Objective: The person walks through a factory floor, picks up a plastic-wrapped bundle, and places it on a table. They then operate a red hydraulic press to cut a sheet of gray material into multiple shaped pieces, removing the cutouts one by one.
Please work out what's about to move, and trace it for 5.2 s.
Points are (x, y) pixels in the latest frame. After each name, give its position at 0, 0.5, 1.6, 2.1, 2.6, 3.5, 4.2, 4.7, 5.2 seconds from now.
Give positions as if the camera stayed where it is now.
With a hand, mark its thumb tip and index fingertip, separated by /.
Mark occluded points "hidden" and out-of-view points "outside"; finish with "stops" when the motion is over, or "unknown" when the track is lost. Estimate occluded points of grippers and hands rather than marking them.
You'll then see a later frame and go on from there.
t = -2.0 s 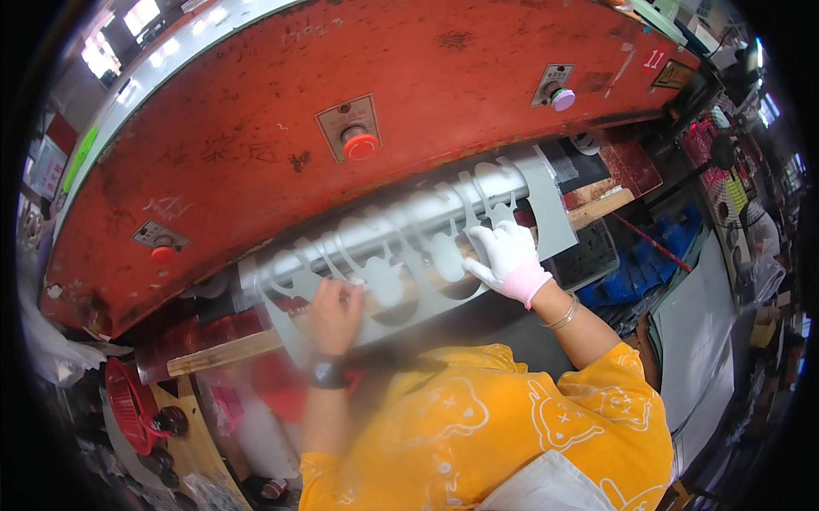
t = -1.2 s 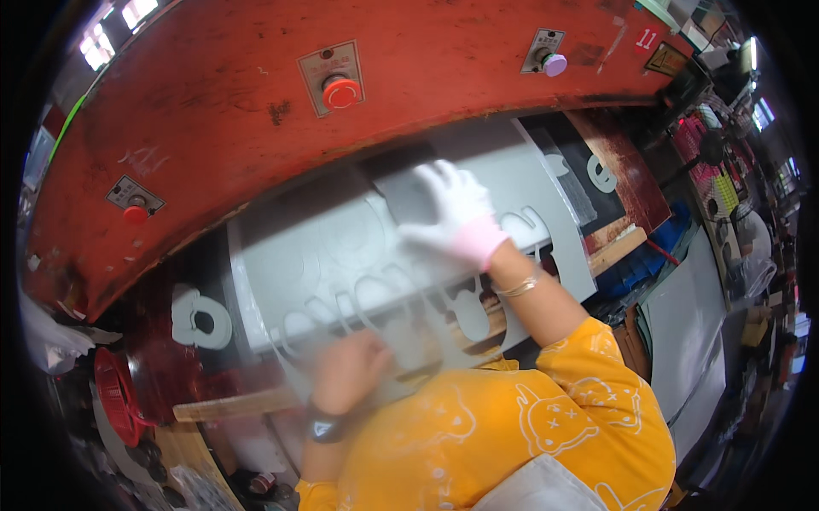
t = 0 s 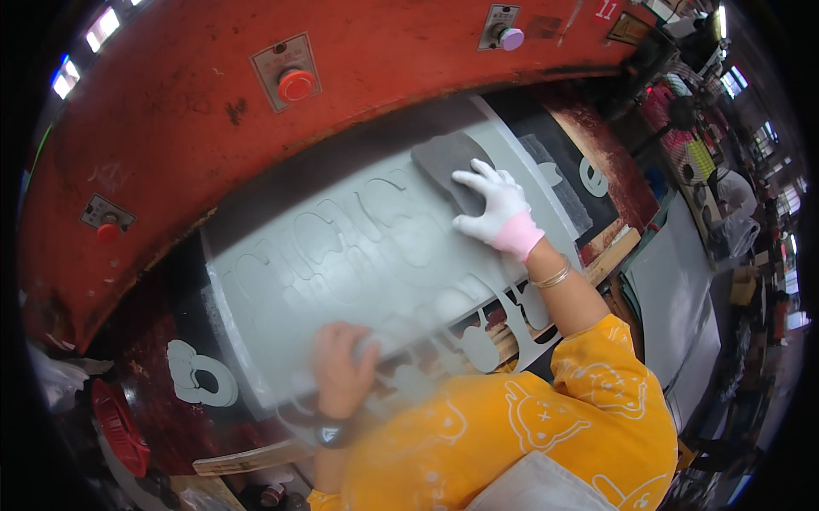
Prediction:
dark sole-shaped cutting die: (458, 170) (431, 124) (431, 124) (431, 124) (445, 171) (583, 203) stops
large gray material sheet: (374, 253) (364, 227) (366, 194) (370, 195) (378, 246) (403, 267) (470, 244) (470, 244) (452, 271)
dark red sliding press table with wooden edge: (386, 294) (376, 267) (373, 230) (376, 234) (402, 293) stops
gray U-shaped cutout pieces: hidden hidden hidden hidden hidden (471, 240) (497, 262) (467, 266) (376, 182)
left hand: (371, 343)/(363, 333) (348, 349)/(345, 350) (295, 267)/(288, 278) (316, 309)/(308, 319) (224, 393)/(236, 397) (244, 389)/(239, 377) (507, 306)/(515, 268) (469, 247)/(478, 239) (346, 114)/(366, 126)
right hand: (463, 220)/(458, 174) (465, 132)/(475, 108) (483, 177)/(492, 181) (476, 138)/(494, 116) (443, 236)/(442, 184) (562, 247)/(564, 223) (533, 255)/(530, 234) (532, 273)/(530, 250) (519, 300)/(517, 278)

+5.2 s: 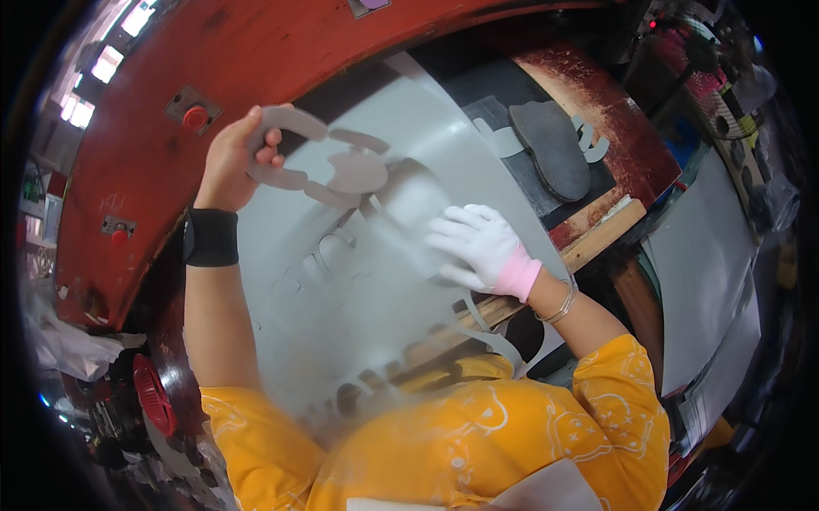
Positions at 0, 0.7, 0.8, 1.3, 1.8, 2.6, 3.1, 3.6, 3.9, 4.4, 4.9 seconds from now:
large gray material sheet: (358, 236) (351, 232) (353, 231) (371, 236) (343, 255) (333, 263) (341, 255) (333, 265) (326, 269) (322, 270) (310, 265)
gray U-shaped cutout pieces: (314, 156) (392, 287) (393, 280) (332, 237) (207, 224) (333, 316) (226, 270) (224, 316) (306, 349) (265, 343) (134, 316)
left hand: (240, 114)/(267, 116) (408, 316)/(404, 272) (404, 304)/(404, 257) (297, 203)/(334, 201) (164, 210)/(190, 180) (309, 326)/(322, 291) (197, 256)/(219, 246) (235, 345)/(228, 310) (328, 371)/(300, 336) (238, 346)/(255, 318) (106, 310)/(121, 282)
right hand: (448, 267)/(441, 243) (441, 248)/(427, 216) (438, 238)/(425, 209) (403, 316)/(379, 290) (408, 313)/(391, 290) (364, 338)/(338, 325) (369, 347)/(331, 322) (369, 346)/(338, 320) (371, 340)/(343, 321) (315, 376)/(285, 360) (322, 373)/(289, 358)

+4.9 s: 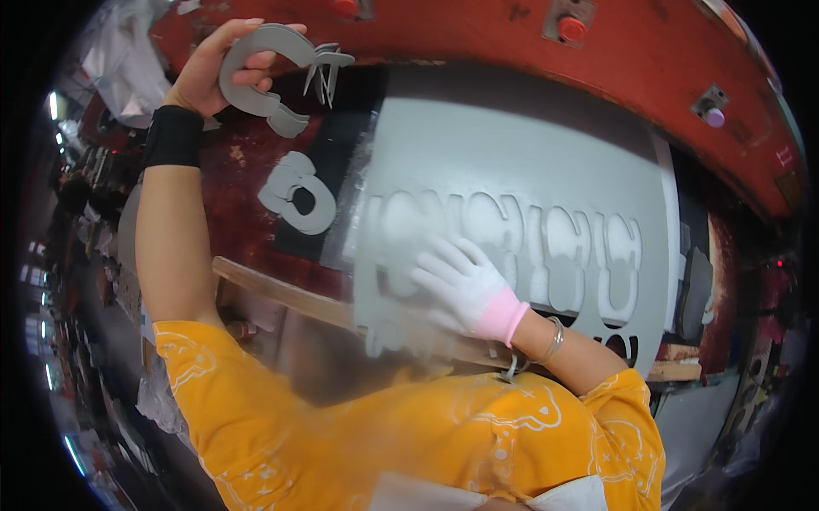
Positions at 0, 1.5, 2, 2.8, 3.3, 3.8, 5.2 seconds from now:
dark sole-shaped cutting die: (696, 291) (695, 287) (703, 279) (441, 172) (432, 172) (419, 170) hidden
large gray material sheet: (512, 211) (534, 224) (524, 226) (509, 212) (501, 208) (494, 193) (524, 147)
dark red sliding press table with wooden edge: (486, 249) (486, 249) (486, 249) (486, 249) (486, 249) (486, 249) (493, 190)
gray U-shaped cutout pieces: (275, 77) (298, 191) stops
left hand: (257, 33)/(303, 29) (404, 252)/(401, 206) (387, 236)/(388, 208) (415, 257)/(406, 247) (411, 255)/(407, 247) (401, 246)/(399, 233) (443, 180)/(435, 177)
right hand: (436, 312)/(420, 275) (662, 309)/(694, 290) (698, 293)/(704, 273) (429, 215)/(449, 169) (421, 220)/(436, 175) (438, 212)/(461, 168) (453, 120)/(488, 104)

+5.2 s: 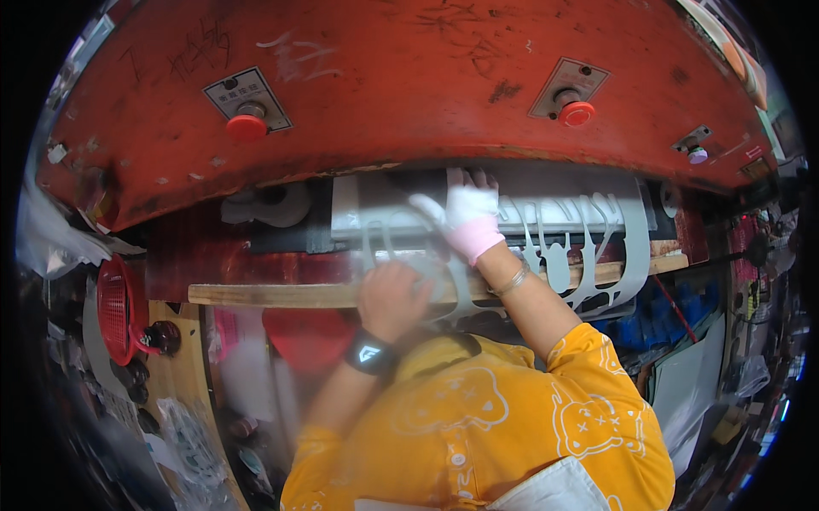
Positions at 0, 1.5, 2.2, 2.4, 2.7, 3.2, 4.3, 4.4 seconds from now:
dark sole-shaped cutting die: hidden hidden (404, 235) (442, 270) (495, 259) (491, 240) hidden hidden
large gray material sheet: (499, 211) (494, 218) (513, 281) (511, 278) (503, 290) (502, 273) (509, 209) (508, 209)
dark red sliding press table with wooden edge: (467, 253) (476, 246) (483, 362) (483, 362) (483, 362) (494, 328) (507, 245) (506, 245)
left hand: (426, 282)/(416, 281) (411, 251)/(402, 256) (430, 326)/(360, 262) (442, 347)/(402, 301) (440, 354)/(413, 316) (442, 353)/(441, 345) (446, 247)/(430, 245) (445, 247)/(428, 245)
right hand: (417, 203)/(452, 171) (539, 267)/(552, 240) (406, 306)/(405, 243) (462, 337)/(458, 265) (488, 320)/(496, 277) (577, 230)/(600, 201) (549, 273)/(565, 248) (547, 273)/(564, 248)

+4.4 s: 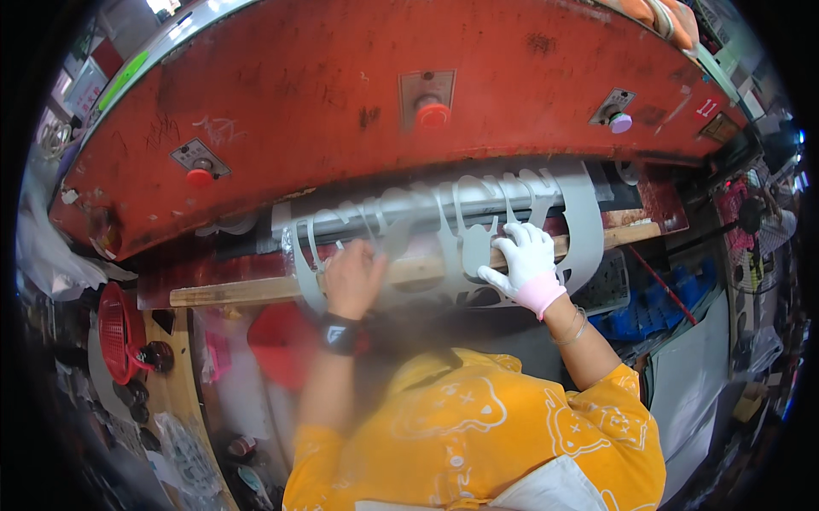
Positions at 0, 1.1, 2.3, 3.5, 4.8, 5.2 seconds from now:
dark sole-shaped cutting die: hidden (438, 260) (463, 182) (463, 182) (551, 235) (544, 247)
large gray material sheet: (435, 215) (441, 294) (433, 225) (441, 229) (453, 272) (452, 283)
dark red sliding press table with wooden edge: (429, 247) (431, 329) (430, 256) (442, 262) (451, 309) (451, 316)
left hand: (381, 256)/(366, 256) (414, 343)/(376, 302) (413, 286)/(401, 284) (400, 303)/(394, 297) (420, 358)/(416, 328) (397, 375)/(396, 372)
right hand: (485, 271)/(499, 244) (455, 318)/(452, 265) (601, 89)/(637, 90) (573, 214)/(592, 202) (543, 280)/(554, 240) (553, 254)/(565, 233)

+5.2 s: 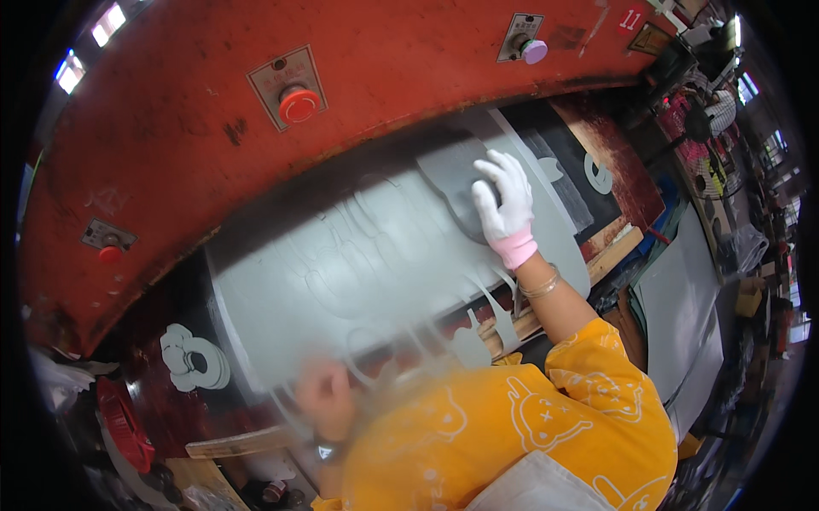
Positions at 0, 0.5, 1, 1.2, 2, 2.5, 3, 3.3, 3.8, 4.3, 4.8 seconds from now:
dark sole-shaped cutting die: (461, 185) (488, 237) (499, 257) (503, 264) (517, 291) (619, 276) (625, 286) stops
large gray material sheet: (377, 255) (406, 297) (435, 329) (437, 332) (472, 373) (485, 370) (509, 369) (512, 376) (518, 380) (498, 376) (494, 380)
dark red sliding press table with wooden edge: (388, 291) (416, 322) (427, 329) (423, 325) (440, 352) stops
gray U-shaped cutout pieces: hidden hidden hidden hidden hidden (560, 340) (560, 340) (570, 366) (506, 303) (526, 407) (511, 403)
left hand: (345, 368)/(343, 365) (390, 385)/(377, 396) (394, 391)/(382, 402) (393, 390)/(382, 398) (468, 457)/(464, 458) (554, 369)/(565, 347) (566, 391)/(575, 365) (568, 370)/(565, 352) (513, 282)/(518, 283) (533, 426)/(544, 395) (535, 420)/(545, 394)
right hand: (475, 191)/(482, 166) (584, 116)/(620, 97) (562, 272)/(566, 265) (560, 278)/(567, 264) (514, 348)/(523, 303) (626, 303)/(621, 271) (622, 313)/(627, 290) (597, 346)/(599, 334) (569, 391)/(571, 374) (566, 386)/(566, 366) (567, 383)/(569, 365)

